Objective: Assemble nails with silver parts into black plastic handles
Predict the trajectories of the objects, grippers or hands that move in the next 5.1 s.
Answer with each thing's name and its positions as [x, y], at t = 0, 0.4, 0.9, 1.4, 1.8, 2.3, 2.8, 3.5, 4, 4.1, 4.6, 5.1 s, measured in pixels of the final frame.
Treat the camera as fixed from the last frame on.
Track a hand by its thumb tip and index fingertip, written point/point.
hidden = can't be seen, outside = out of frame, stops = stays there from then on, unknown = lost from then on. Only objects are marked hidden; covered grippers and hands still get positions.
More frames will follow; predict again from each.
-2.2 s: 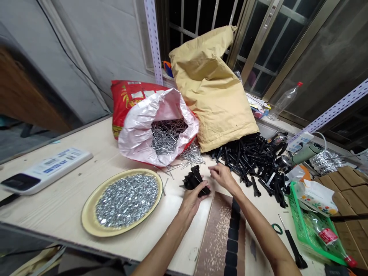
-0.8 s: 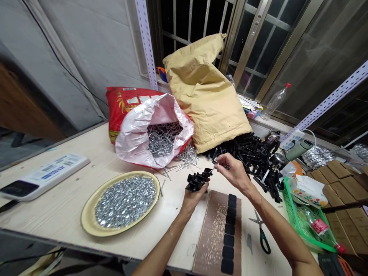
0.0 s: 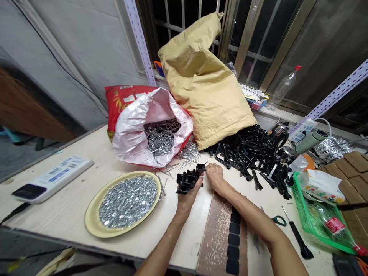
bunch of black plastic handles: [189, 180] [201, 181] [204, 183] [200, 181] [200, 176] [203, 179] [198, 177] [197, 173] [199, 179] [199, 179] [195, 173] [199, 177]
thin metal nail: hidden [215, 167] [208, 174] hidden hidden hidden hidden hidden hidden hidden hidden hidden
thin metal nail: hidden hidden hidden hidden [224, 155] [203, 171] hidden hidden hidden hidden hidden hidden
thin metal nail: hidden hidden hidden hidden hidden hidden hidden [210, 164] [199, 175] hidden hidden hidden
left hand: [203, 175]/[202, 173] [208, 183]/[203, 178] [208, 182]/[205, 176] [202, 182]/[201, 176] [199, 179]/[198, 179] [198, 182]/[201, 180] [195, 177]/[198, 173] [199, 178]/[198, 174] [199, 182]/[201, 178] [201, 182]/[202, 178] [201, 176]/[198, 180] [207, 181]/[205, 182]
right hand: [211, 170]/[208, 171] [222, 163]/[218, 165] [212, 173]/[207, 176] [203, 163]/[202, 167] [227, 154]/[222, 153] [208, 169]/[202, 172] [197, 162]/[195, 163] [214, 163]/[211, 164] [199, 179]/[201, 183] [200, 173]/[198, 173] [201, 160]/[198, 162] [223, 161]/[221, 156]

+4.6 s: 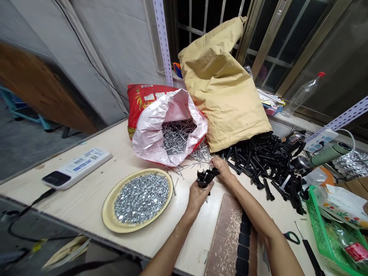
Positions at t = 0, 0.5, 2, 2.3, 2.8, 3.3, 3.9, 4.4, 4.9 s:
bunch of black plastic handles: [206, 177] [211, 182] [221, 208] [224, 199] [218, 201] [214, 200] [213, 200] [199, 200] [200, 199]
left hand: [212, 181]/[209, 185] [219, 188]/[216, 188] [227, 208]/[222, 199] [229, 205]/[224, 196] [227, 210]/[223, 197] [223, 208]/[220, 199] [231, 219]/[219, 193] [212, 203]/[203, 195] [216, 201]/[211, 201]
right hand: [211, 163]/[209, 165] [239, 169]/[237, 164] [216, 227]/[213, 208] [225, 212]/[221, 201] [225, 206]/[224, 200] [211, 210]/[210, 193] [211, 211]/[209, 192] [221, 226]/[227, 195] [211, 213]/[211, 195]

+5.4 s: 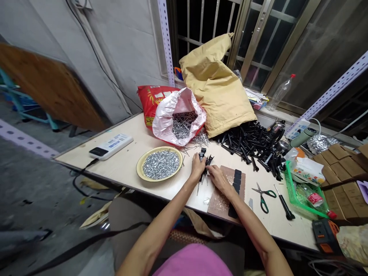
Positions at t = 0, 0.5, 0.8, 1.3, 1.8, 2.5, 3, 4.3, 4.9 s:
black plastic handle with nail: hidden [212, 162] [214, 161] [203, 165] [193, 167] [187, 167] [187, 169] [192, 171] [193, 173]
left hand: [205, 158]/[203, 153] [169, 254]/[170, 263] [122, 180]/[127, 183] [160, 165]/[160, 169] [160, 163]/[162, 168] [167, 160]/[170, 162] [171, 160]/[169, 166] [173, 159]/[172, 163] [176, 162]/[175, 165]
right hand: [210, 173]/[203, 168] [205, 172]/[203, 173] [209, 168]/[203, 171] [200, 165]/[193, 160] [183, 163]/[178, 162] [178, 164]/[170, 160] [177, 167]/[170, 164] [180, 166]/[178, 167] [180, 166]/[179, 170]

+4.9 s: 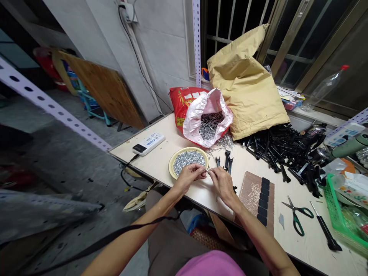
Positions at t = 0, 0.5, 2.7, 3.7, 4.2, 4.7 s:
black plastic handle with nail: [221, 179] [225, 178] [285, 192] [284, 222] [275, 264] hidden
left hand: [207, 168]/[205, 170] [208, 169]/[208, 170] [236, 257]/[247, 258] [246, 217]/[255, 203] [247, 216]/[251, 203] [216, 188]/[214, 191]
right hand: [209, 172]/[207, 174] [211, 172]/[209, 173] [271, 190]/[267, 193] [272, 216]/[266, 217] [264, 241]/[259, 247] unknown

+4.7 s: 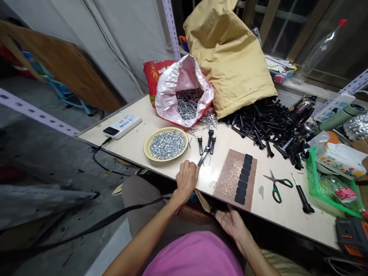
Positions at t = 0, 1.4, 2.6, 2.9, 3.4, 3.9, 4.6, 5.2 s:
black plastic handle with nail: [203, 157] [193, 146] [211, 161] [214, 162] [215, 163] [225, 169] [266, 166] [260, 198]
left hand: [197, 166]/[195, 169] [173, 136]/[175, 141] [192, 149]/[193, 148] [195, 151]/[196, 151] [199, 153]/[200, 153] [209, 158]/[208, 159] [230, 183]/[235, 172] [221, 183]/[234, 170]

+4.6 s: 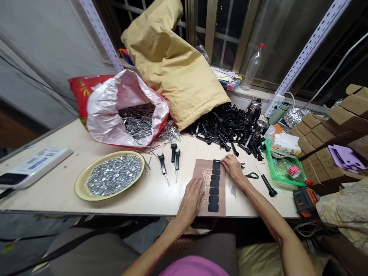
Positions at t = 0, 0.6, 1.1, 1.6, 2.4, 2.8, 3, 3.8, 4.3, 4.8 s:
yellow dish of silver parts: [110, 176] [110, 176] [110, 176] [110, 176] [113, 171] [133, 173] stops
black plastic handle with nail: [231, 163] [229, 197] [229, 196] hidden hidden hidden hidden hidden hidden hidden
black plastic handle with nail: [163, 164] [163, 164] [163, 164] [163, 164] [162, 159] [173, 158] [180, 153] [184, 172] [178, 177] [190, 178]
left hand: [200, 191]/[204, 179] [191, 195]/[201, 177] [192, 195]/[201, 177] [164, 182]/[160, 167] [131, 182]/[144, 173] [150, 187]/[162, 178] [154, 185]/[159, 177] [148, 173]/[151, 176] [148, 173]/[149, 176] [158, 176]/[160, 174]
right hand: [221, 163]/[219, 166] [217, 192]/[214, 197] [217, 196]/[214, 202] unknown

